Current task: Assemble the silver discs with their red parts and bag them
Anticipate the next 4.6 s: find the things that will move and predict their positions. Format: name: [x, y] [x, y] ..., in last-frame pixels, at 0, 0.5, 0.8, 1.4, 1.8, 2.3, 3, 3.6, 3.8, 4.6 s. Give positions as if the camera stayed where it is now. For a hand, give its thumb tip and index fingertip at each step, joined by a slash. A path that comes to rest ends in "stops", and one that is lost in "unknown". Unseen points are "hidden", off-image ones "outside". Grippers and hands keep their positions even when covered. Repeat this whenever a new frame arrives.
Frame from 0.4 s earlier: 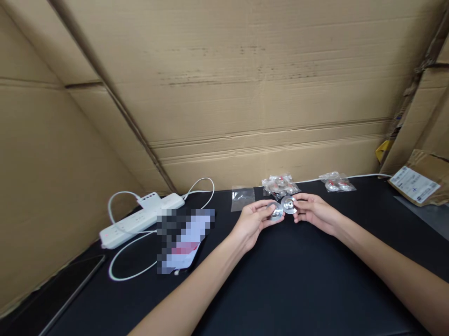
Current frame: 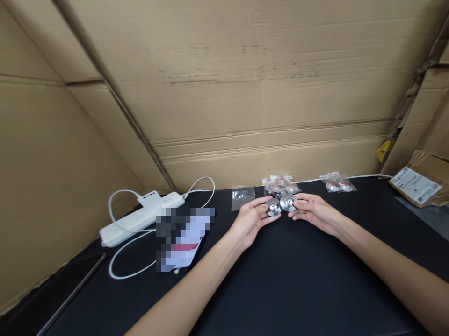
round silver metal disc: [288, 203] [289, 203] [290, 204] [288, 200] [280, 208] [280, 205] [280, 208] stops
left hand: [271, 206]/[275, 198] [278, 208]/[280, 201] [280, 208]/[281, 200] [279, 208]/[277, 199] [278, 209]/[279, 205] [278, 205]/[279, 203] [285, 212]/[280, 203] stops
right hand: [292, 203]/[289, 201] [291, 206]/[291, 205] [291, 206]/[290, 205] [293, 199]/[291, 205] [287, 212]/[276, 210] [288, 218]/[273, 213] [286, 208]/[289, 205] [285, 210]/[287, 216] stops

